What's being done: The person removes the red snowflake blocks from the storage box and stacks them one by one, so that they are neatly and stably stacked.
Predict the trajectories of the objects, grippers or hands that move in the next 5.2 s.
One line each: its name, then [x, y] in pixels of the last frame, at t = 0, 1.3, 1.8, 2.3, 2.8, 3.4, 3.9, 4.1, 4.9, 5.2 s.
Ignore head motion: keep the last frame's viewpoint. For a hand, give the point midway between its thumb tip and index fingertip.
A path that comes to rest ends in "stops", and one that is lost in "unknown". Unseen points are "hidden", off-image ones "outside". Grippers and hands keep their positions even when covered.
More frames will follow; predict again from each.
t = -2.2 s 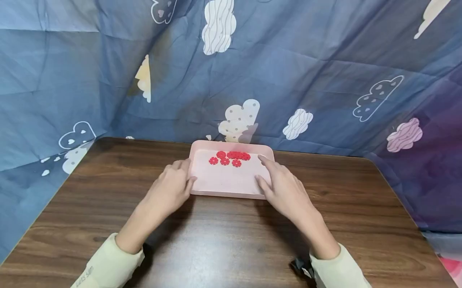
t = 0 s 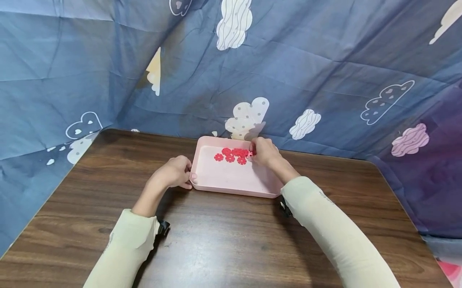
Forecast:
red snowflake block: [250, 153] [282, 152] [301, 163] [306, 177] stops
red snowflake block: [245, 153] [245, 153] [245, 153] [245, 153] [245, 153] [245, 153] [248, 154] [250, 158] [253, 155] [263, 152]
right hand: [258, 155] [291, 150] [310, 162] [315, 176] [302, 162] [272, 152] [258, 157] [259, 159] [263, 154] [272, 151]

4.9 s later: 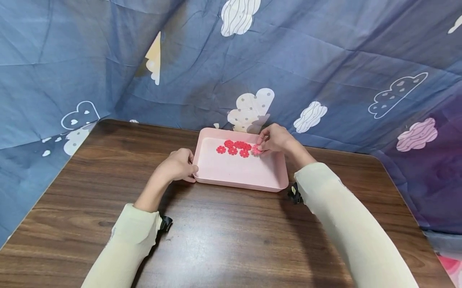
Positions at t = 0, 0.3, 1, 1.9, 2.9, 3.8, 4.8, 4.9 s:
red snowflake block: [256, 150] [266, 146] [305, 155] [309, 171] stops
red snowflake block: [247, 147] [247, 147] [247, 147] [247, 147] [247, 147] [244, 147] [266, 145] [271, 146]
right hand: [267, 148] [276, 145] [315, 154] [317, 170] [289, 146] [254, 150] [275, 143] [280, 143]

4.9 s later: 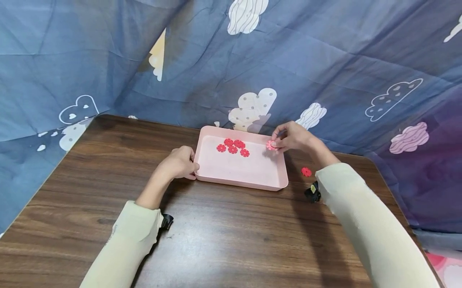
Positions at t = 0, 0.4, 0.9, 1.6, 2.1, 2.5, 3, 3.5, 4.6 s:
red snowflake block: [271, 146] [298, 155] [307, 169] stops
right hand: [280, 143] [308, 153] [317, 168] [316, 170] [310, 156] [292, 147] [265, 146] [253, 153] [258, 149]

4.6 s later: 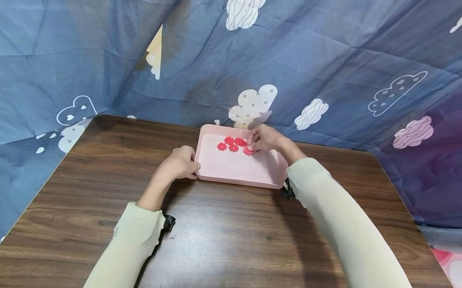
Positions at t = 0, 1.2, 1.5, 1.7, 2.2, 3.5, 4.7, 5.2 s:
red snowflake block: [248, 150] [308, 155] [311, 163] [310, 166] [310, 167] hidden hidden hidden
right hand: [259, 147] [317, 154] [321, 161] [321, 164] [319, 166] [273, 141] [250, 140] [257, 138]

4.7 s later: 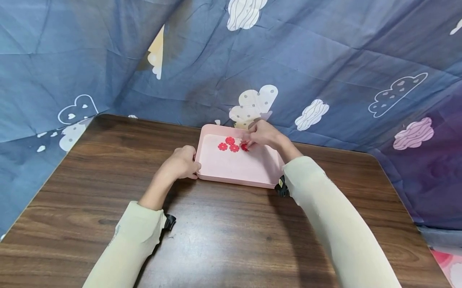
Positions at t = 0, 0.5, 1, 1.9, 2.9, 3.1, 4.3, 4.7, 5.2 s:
red snowflake block: [245, 145] [248, 140] [263, 139] [307, 154] [309, 167] stops
right hand: [251, 140] [257, 139] [272, 138] [315, 153] [319, 167] [319, 167] [285, 143] [264, 144] [252, 150]

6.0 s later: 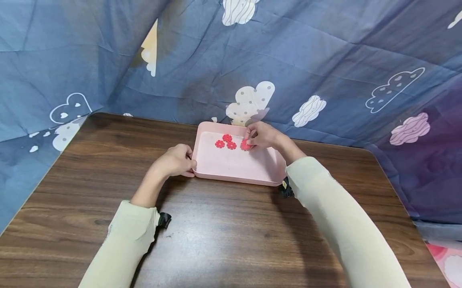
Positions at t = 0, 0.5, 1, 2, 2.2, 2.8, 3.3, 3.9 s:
red snowflake block: [245, 146] [271, 142] [298, 145] [307, 162] stops
right hand: [254, 143] [279, 139] [307, 143] [318, 161] [318, 161] [318, 160] [301, 145] [279, 137]

